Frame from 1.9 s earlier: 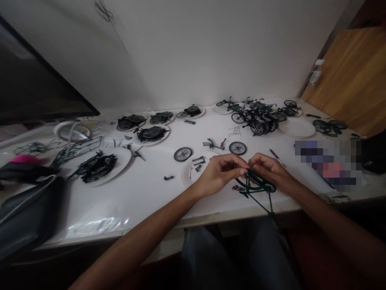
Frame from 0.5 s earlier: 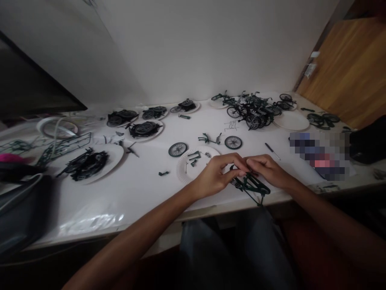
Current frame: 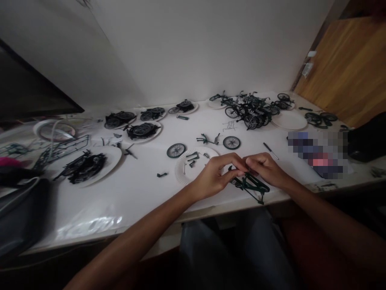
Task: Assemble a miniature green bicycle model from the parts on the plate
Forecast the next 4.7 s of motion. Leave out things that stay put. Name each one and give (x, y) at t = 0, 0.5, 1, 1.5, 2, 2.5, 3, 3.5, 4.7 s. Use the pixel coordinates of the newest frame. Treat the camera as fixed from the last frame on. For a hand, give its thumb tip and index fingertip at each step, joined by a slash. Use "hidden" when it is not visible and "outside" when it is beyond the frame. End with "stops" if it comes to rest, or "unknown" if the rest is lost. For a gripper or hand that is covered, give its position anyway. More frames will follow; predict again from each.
green miniature bicycle frame: (250, 183) (251, 181) (250, 182) (252, 178) (254, 169) (256, 172) (256, 172) (254, 169) (253, 156)
left hand: (246, 172)/(247, 172) (244, 172)/(247, 171) (244, 172)/(246, 172) (244, 171)/(247, 172) (241, 171)/(247, 170) (243, 171)/(248, 170) (241, 171)/(246, 169) (241, 171)/(246, 168) (233, 150)/(236, 143)
right hand: (245, 160)/(255, 174) (245, 159)/(253, 172) (243, 162)/(249, 168) (245, 160)/(248, 167) (249, 160)/(244, 160) (245, 160)/(250, 164) (246, 160)/(246, 163) (247, 160)/(242, 161) (252, 147)/(250, 149)

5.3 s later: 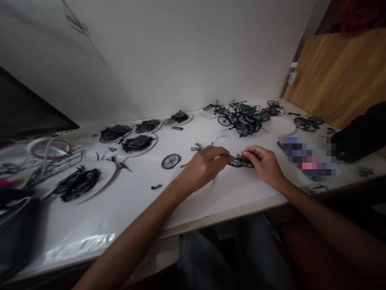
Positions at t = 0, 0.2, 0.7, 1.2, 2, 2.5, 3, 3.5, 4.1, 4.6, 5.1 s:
black spoked miniature wheel: (236, 162) (239, 167) (243, 168) (243, 167) (247, 185) (244, 176) (246, 178) (243, 172) (243, 168) stops
left hand: (225, 160)/(233, 160) (232, 168)/(238, 169) (237, 172)/(240, 171) (234, 168)/(238, 170) (247, 189)/(246, 188) (241, 180)/(242, 180) (244, 186)/(244, 187) (235, 174)/(239, 176) (234, 169)/(238, 172) stops

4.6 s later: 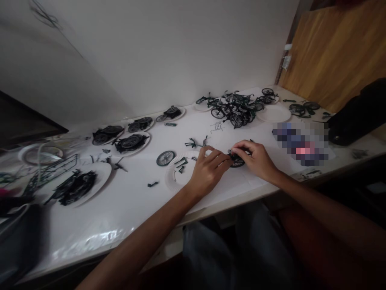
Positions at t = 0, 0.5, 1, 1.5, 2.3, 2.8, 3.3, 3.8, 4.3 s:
green miniature bicycle frame: (238, 156) (238, 156) (238, 156) (236, 156) (224, 136) (242, 142) (237, 149) stops
black spoked miniature wheel: (236, 160) (236, 160) (236, 159) (232, 158) (220, 146) (231, 149) (227, 152) stops
left hand: (228, 161)/(232, 165) (227, 159)/(230, 163) (229, 161)/(233, 162) (230, 161)/(230, 158) (215, 152)/(220, 152) (226, 162)/(226, 154) (226, 153)/(227, 154) stops
right hand: (234, 149)/(232, 151) (233, 150)/(232, 152) (234, 151)/(231, 153) (236, 159)/(227, 155) (237, 148)/(242, 130) (230, 153)/(235, 145) (228, 157)/(231, 148) stops

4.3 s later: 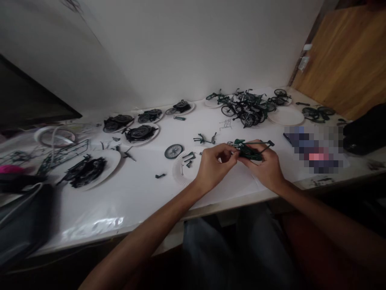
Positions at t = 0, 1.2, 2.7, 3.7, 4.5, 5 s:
left hand: (238, 153)/(238, 154) (233, 152)/(232, 150) (231, 151)/(231, 149) (227, 153)/(232, 152) (228, 151)/(228, 148) (227, 150)/(230, 148)

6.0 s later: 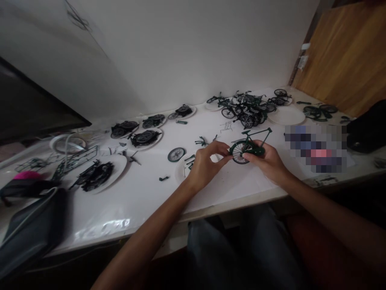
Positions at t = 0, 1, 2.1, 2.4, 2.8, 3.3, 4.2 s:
right hand: (243, 155)/(245, 146) (240, 157)/(248, 139) (242, 155)/(251, 143) (242, 156)/(251, 142) (242, 155)/(253, 142) (242, 155)/(245, 145) (243, 158)/(244, 152)

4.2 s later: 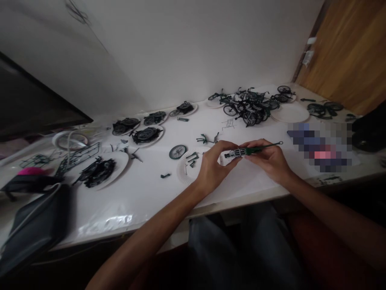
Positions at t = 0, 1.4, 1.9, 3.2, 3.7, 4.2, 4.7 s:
green miniature bicycle frame: (251, 150) (249, 145) (232, 129) (229, 129) (232, 126) (231, 125) (233, 124)
black spoked miniature wheel: (237, 153) (242, 155) (227, 137) (225, 136) (227, 132) (226, 134) (227, 131)
left hand: (240, 157)/(237, 148) (212, 141)/(216, 139) (178, 130)/(182, 130) (185, 149)/(192, 149) (185, 145)/(194, 142) (187, 145)/(196, 144) (164, 146)/(175, 149)
right hand: (245, 156)/(247, 150) (245, 152)/(244, 147) (227, 136)/(229, 131) (224, 135)/(226, 128) (227, 134)/(227, 124) (227, 131)/(227, 122) (228, 130)/(232, 124)

